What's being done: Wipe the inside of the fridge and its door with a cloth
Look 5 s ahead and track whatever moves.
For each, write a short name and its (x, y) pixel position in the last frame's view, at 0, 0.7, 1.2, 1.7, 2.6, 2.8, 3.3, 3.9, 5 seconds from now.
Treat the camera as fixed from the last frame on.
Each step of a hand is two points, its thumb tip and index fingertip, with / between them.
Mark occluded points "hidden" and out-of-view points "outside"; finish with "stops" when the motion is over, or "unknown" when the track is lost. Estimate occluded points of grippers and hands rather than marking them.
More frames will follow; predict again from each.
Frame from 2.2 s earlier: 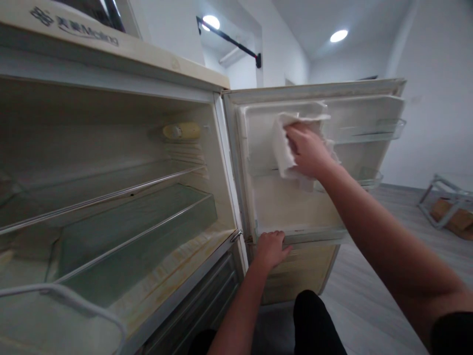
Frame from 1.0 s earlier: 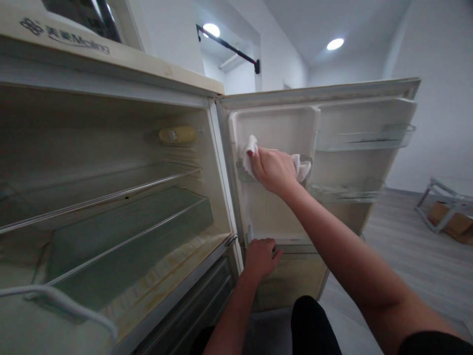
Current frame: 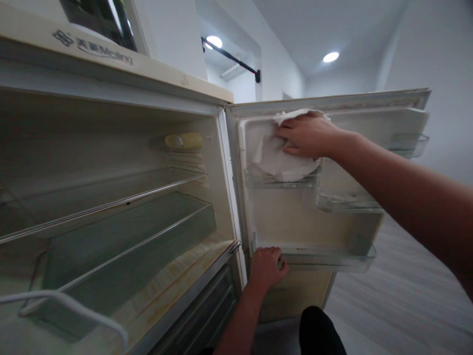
white cloth: (287, 150) (253, 160) (300, 144) (268, 147) (268, 151) (255, 127) (261, 171) stops
right hand: (284, 154)/(280, 141) (255, 172)/(252, 166) (291, 157)/(284, 139) (273, 169)/(271, 157) (265, 149)/(266, 149) (265, 147)/(249, 138) (249, 185)/(251, 174) (249, 188)/(249, 174) (248, 187)/(251, 179)

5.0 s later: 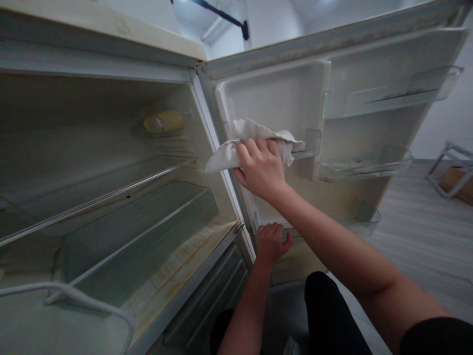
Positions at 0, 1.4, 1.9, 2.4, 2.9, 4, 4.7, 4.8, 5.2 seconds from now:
white cloth: (250, 145) (255, 152) (256, 151) (256, 150) (256, 150) (283, 141) (285, 147) (287, 147) (279, 150)
upper fridge door with clear shelves: (319, 146) (317, 147) (318, 148) (317, 147) (317, 148) (296, 150) (308, 142) stops
left hand: (287, 233)/(282, 234) (285, 236)/(280, 237) (284, 238)/(280, 236) (284, 237)/(280, 237) (284, 237)/(281, 237) (291, 221)/(288, 222) (286, 231)/(282, 236) (285, 231)/(282, 236) (280, 234)/(278, 240)
right hand: (238, 165)/(241, 156) (242, 170)/(241, 159) (239, 170)/(239, 158) (237, 168)/(240, 159) (238, 168)/(240, 159) (272, 154)/(277, 141) (287, 159)/(284, 146) (290, 159)/(287, 146) (273, 164)/(272, 145)

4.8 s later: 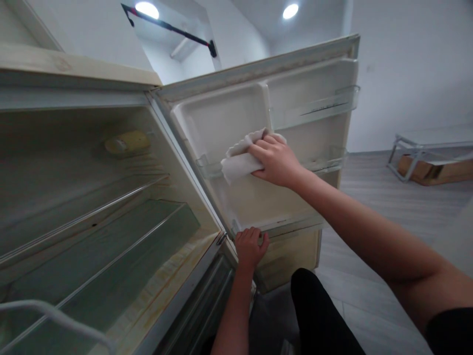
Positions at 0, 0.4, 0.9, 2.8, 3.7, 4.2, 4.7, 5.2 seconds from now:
white cloth: (248, 157) (239, 160) (230, 153) outside (309, 70) (294, 99) (287, 118) (278, 143)
upper fridge door with clear shelves: (271, 150) (272, 151) (270, 151) (272, 163) (275, 160) stops
right hand: (252, 167)/(248, 156) (235, 173)/(232, 157) (216, 169)/(207, 163) (302, 69)/(293, 82) unknown

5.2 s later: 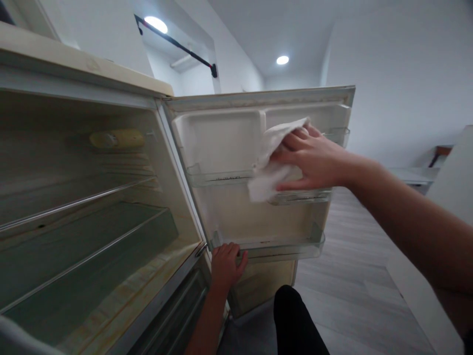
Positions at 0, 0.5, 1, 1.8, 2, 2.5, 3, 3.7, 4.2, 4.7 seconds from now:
white cloth: (273, 161) (283, 128) (298, 131) (321, 136) (309, 135) (289, 172) (273, 186) (300, 184) (276, 173) (273, 187)
left hand: (245, 250)/(240, 257) (246, 249)/(242, 256) (249, 243)/(245, 249) (246, 248)/(242, 254) (243, 252)/(238, 258) (241, 254)/(236, 260) (237, 258)/(232, 264) (238, 257)/(233, 264) (246, 249)/(242, 255) (244, 251)/(240, 256)
right hand: (276, 174)/(276, 159) (260, 146)/(265, 140) unknown

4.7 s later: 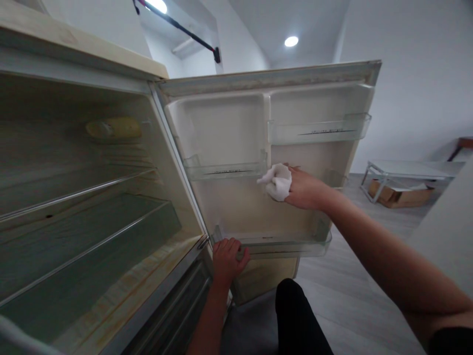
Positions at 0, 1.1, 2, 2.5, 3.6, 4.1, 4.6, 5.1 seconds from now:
white cloth: (277, 181) (307, 175) (271, 196) (314, 190) (310, 183) (242, 204) (232, 193) (224, 197)
left hand: (244, 246)/(240, 251) (241, 249)/(238, 255) (241, 249)/(237, 255) (247, 244)/(243, 249) (252, 238)/(249, 243) (252, 241)/(248, 244) stops
right hand: (275, 191)/(272, 188) (322, 190)/(323, 194) (280, 200)/(276, 190) (324, 192)/(317, 183) (316, 176)/(311, 174) (256, 210)/(246, 194) (238, 201)/(233, 177) (231, 207)/(223, 183)

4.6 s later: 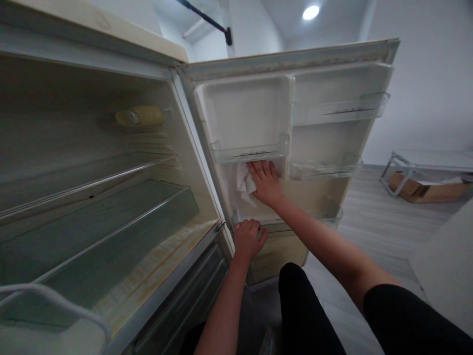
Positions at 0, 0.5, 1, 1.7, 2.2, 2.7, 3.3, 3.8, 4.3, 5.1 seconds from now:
white cloth: (248, 180) (239, 184) (305, 192) (286, 180) (262, 204) (260, 199) (289, 206) (245, 214) (307, 212) (237, 217)
right hand: (253, 188)/(248, 164) (246, 194)/(239, 171) (313, 193)/(296, 185) (290, 186)/(288, 164) (260, 209)/(245, 197) (258, 212)/(246, 201) (294, 207)/(279, 210) (250, 221)/(244, 216) (310, 205)/(303, 208) (249, 231)/(247, 230)

